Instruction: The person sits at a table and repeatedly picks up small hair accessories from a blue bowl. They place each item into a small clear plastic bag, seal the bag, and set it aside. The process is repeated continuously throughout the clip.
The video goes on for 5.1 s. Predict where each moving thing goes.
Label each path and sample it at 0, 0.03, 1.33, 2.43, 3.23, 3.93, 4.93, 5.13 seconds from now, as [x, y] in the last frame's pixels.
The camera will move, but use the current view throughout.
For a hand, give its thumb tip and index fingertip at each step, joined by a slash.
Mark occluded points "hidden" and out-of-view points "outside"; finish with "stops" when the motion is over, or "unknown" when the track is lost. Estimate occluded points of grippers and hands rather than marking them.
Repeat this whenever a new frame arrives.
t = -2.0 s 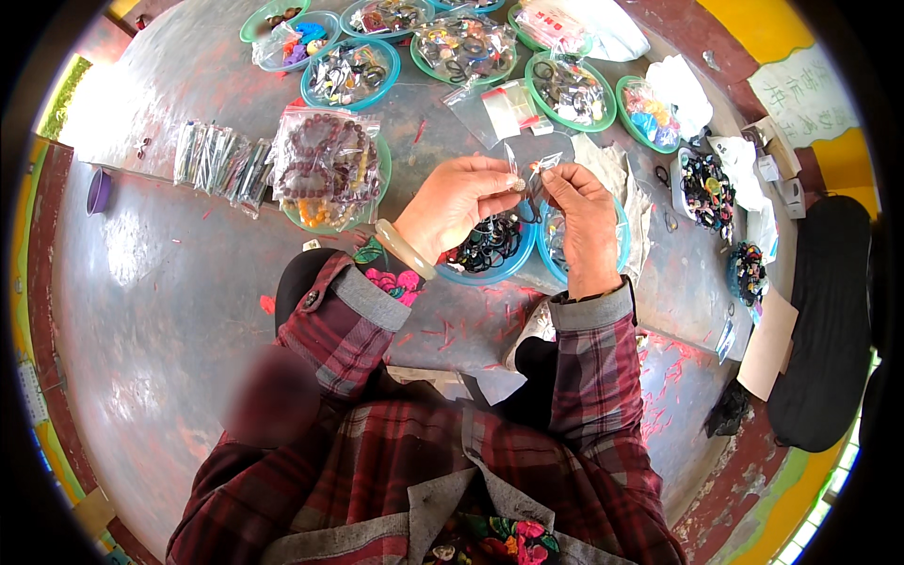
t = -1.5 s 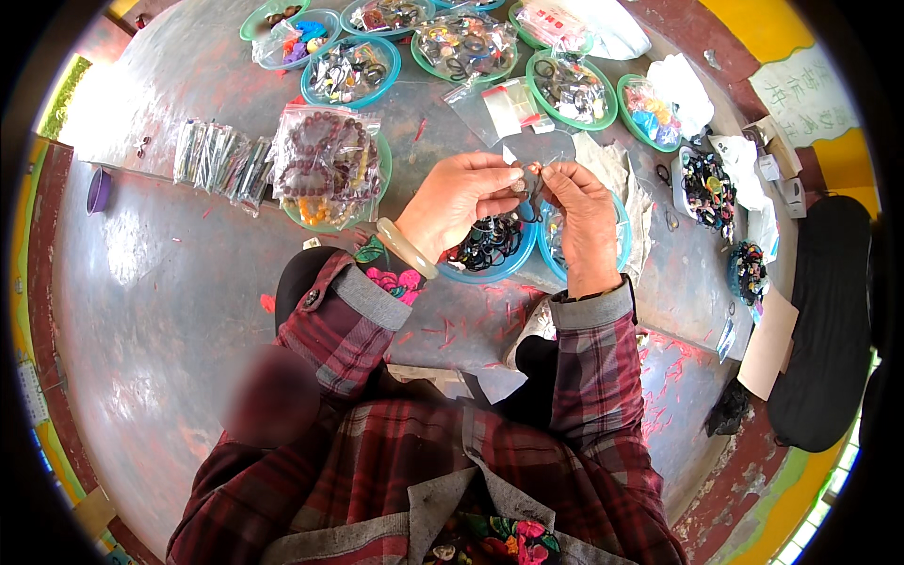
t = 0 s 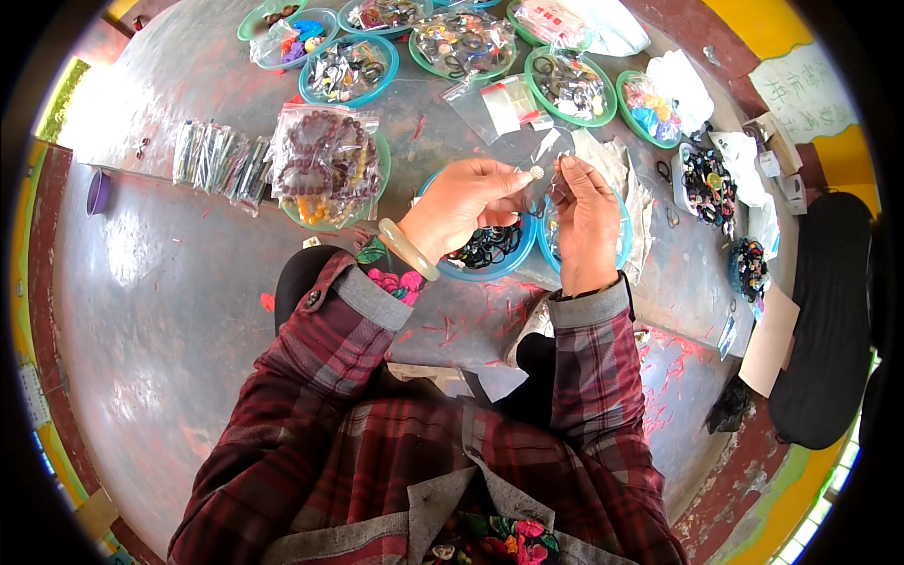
small clear plastic bag: [537, 164] [537, 164] [534, 179] [510, 167] [515, 177] [516, 181] [522, 187] [522, 189]
dark hair tie with pale bead: [534, 186] [534, 186] [531, 186] [511, 171] [520, 182] [512, 191] [516, 198] [516, 199]
left hand: [519, 172]/[527, 181] [518, 173]/[525, 180] [514, 169]/[522, 175] [480, 137]/[482, 148] [489, 146]/[508, 120] [503, 163]/[501, 165] [513, 163]/[520, 164] [516, 166]/[520, 166]
right hand: [568, 161]/[565, 157] [568, 161]/[565, 158] [572, 163]/[562, 163] [526, 181]/[520, 181] [545, 182]/[531, 202] [574, 158]/[549, 154] [541, 170]/[542, 165] [539, 172]/[539, 168]

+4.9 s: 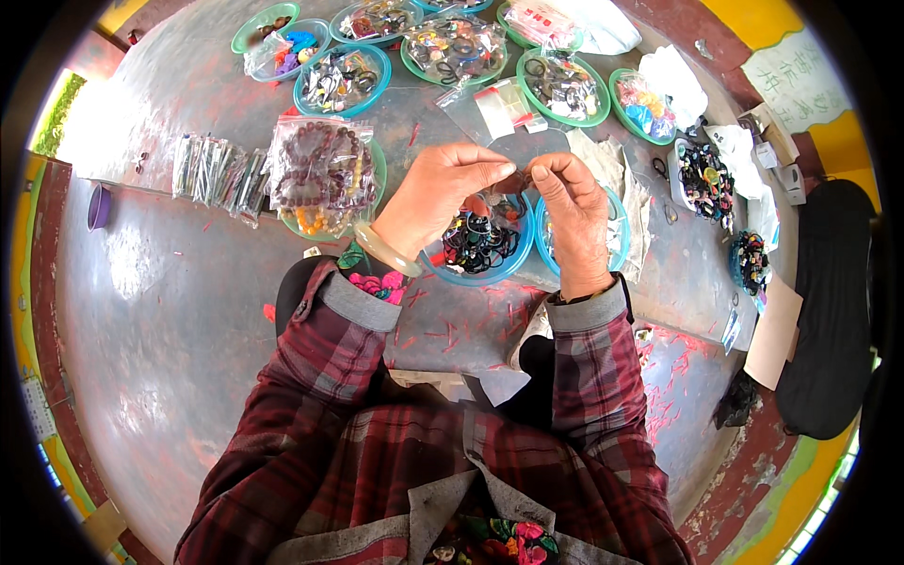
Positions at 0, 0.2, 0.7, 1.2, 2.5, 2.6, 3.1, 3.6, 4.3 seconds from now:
small clear plastic bag: [514, 191] [514, 193] [513, 194] [512, 193] [510, 176] [503, 165] [504, 163] [515, 167] [538, 163]
dark hair tie with pale bead: [508, 202] [508, 202] [511, 203] [509, 201] [505, 178] [497, 164] [499, 169] [511, 170] [538, 167]
left hand: [504, 167]/[511, 167] [507, 169]/[511, 170] [507, 170]/[513, 172] [507, 170]/[514, 173] [492, 153]/[503, 160] [481, 144]/[493, 152] [487, 147]/[498, 160] [496, 155]/[511, 166] [512, 176]/[520, 176]
right hand: [532, 173]/[533, 167] [531, 175]/[531, 170] [532, 171]/[532, 164] [531, 177]/[531, 167] [551, 161]/[544, 161] [545, 164]/[537, 165] [525, 176]/[521, 178] [537, 169]/[532, 169] [563, 174]/[560, 171]

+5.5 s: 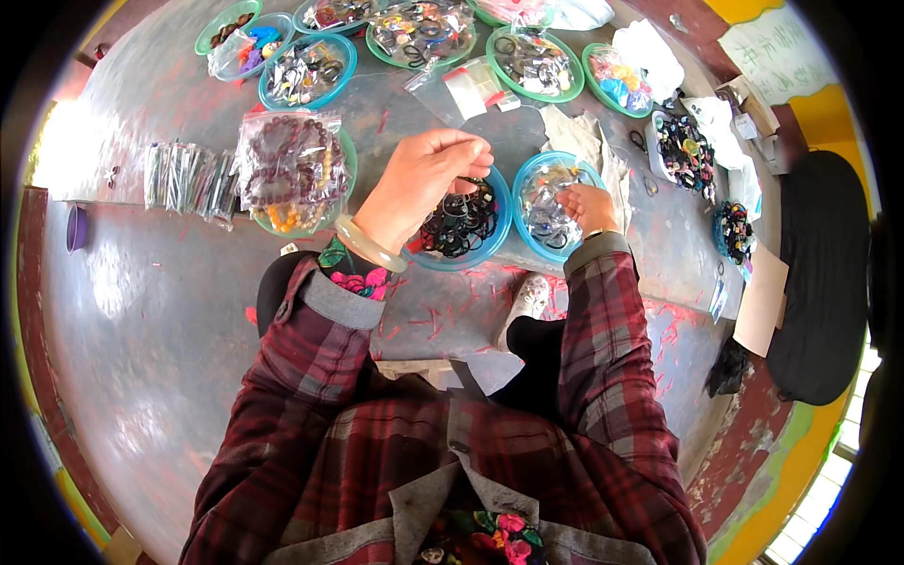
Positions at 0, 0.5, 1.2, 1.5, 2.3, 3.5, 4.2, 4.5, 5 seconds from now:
small clear plastic bag with red strip: hidden hidden hidden hidden [416, 226] [491, 155] [504, 121] [493, 119] [496, 120]
left hand: [474, 141]/[483, 147] [335, 68]/[361, 70] [324, 77]/[347, 80] [324, 79]/[351, 83] [337, 78]/[361, 85] [476, 168]/[470, 168] [469, 139]/[473, 138] [465, 141]/[470, 143] [470, 145]/[474, 148]
right hand: [573, 181]/[566, 185] [458, 238]/[455, 240] [414, 245]/[426, 239] [415, 240]/[425, 241] [420, 238]/[425, 237] [512, 167]/[505, 154] [518, 142]/[510, 145] [503, 152]/[494, 151] [501, 157]/[495, 154]

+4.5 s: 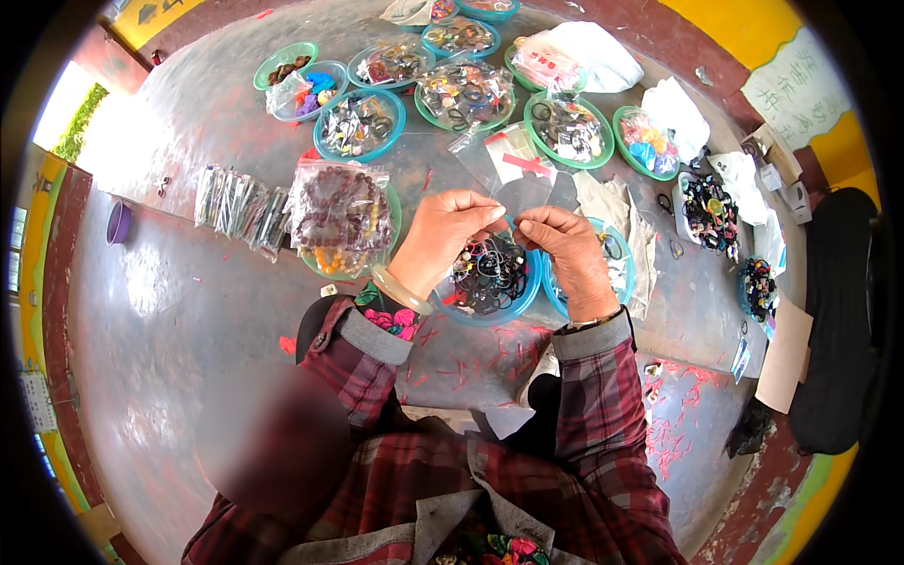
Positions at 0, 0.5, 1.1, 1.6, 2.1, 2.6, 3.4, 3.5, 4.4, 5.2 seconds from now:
left hand: [495, 211]/[500, 212] [499, 215]/[504, 217] [507, 221]/[509, 223] [500, 217]/[503, 217] [499, 216]/[499, 218] [501, 215]/[486, 218] [502, 221]/[506, 224] [501, 219]/[505, 222] [508, 225]/[506, 224] [499, 213]/[510, 205]
right hand: [528, 222]/[521, 220] [527, 226]/[521, 223] [518, 235]/[533, 241] [516, 230]/[531, 234] [513, 232]/[512, 226] [511, 233]/[510, 227] [533, 212]/[530, 209] [531, 214]/[526, 212] [528, 223]/[530, 224] [521, 229]/[529, 230]

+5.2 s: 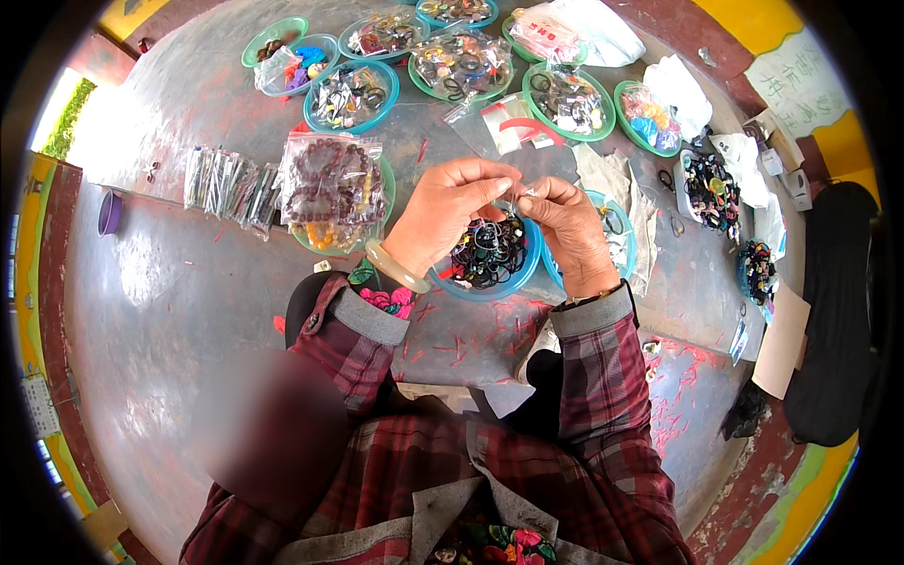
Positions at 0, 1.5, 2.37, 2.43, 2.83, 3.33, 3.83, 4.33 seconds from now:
small clear plastic bag with red strip: [523, 158] [513, 171] [510, 183] stops
left hand: [500, 182]/[512, 174] [481, 184]/[487, 175] [491, 176]/[496, 178] [492, 176]/[498, 179] [499, 180]/[504, 179] [498, 178]/[506, 181] [497, 180]/[503, 178] [492, 172]/[497, 172]
right hand: [523, 199]/[533, 201] [525, 195]/[537, 168] [549, 185]/[533, 187] [545, 189]/[530, 189] [541, 196]/[525, 190] [547, 185]/[523, 195] [556, 177]/[527, 177] [557, 177]/[527, 179]

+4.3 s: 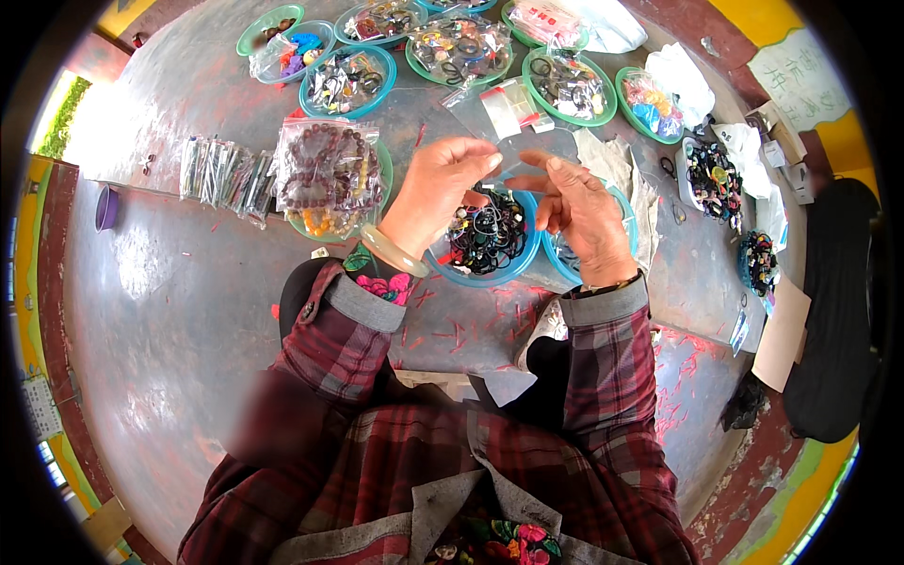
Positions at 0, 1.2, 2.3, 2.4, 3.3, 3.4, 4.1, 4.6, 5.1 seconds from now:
small clear plastic bag with red strip: [513, 167] [512, 164] [518, 163] [517, 169] [505, 156] [507, 142] [482, 125] stops
black hair tie: hidden hidden hidden hidden hidden hidden hidden [515, 219] [515, 199]
left hand: [491, 154]/[497, 154] [490, 155]/[500, 156] [504, 169]/[499, 144] [507, 172]/[504, 151] [491, 150]/[488, 141] [484, 143]/[480, 134] [462, 127]/[459, 126] [465, 129]/[461, 134] [471, 128]/[463, 131]
right hand: [558, 159]/[527, 161] [560, 160]/[521, 166] [525, 185]/[524, 176] [519, 192]/[518, 185] [507, 190]/[495, 174] [512, 184]/[499, 167] [536, 207]/[531, 205] [524, 219]/[525, 217] [530, 196]/[531, 195]

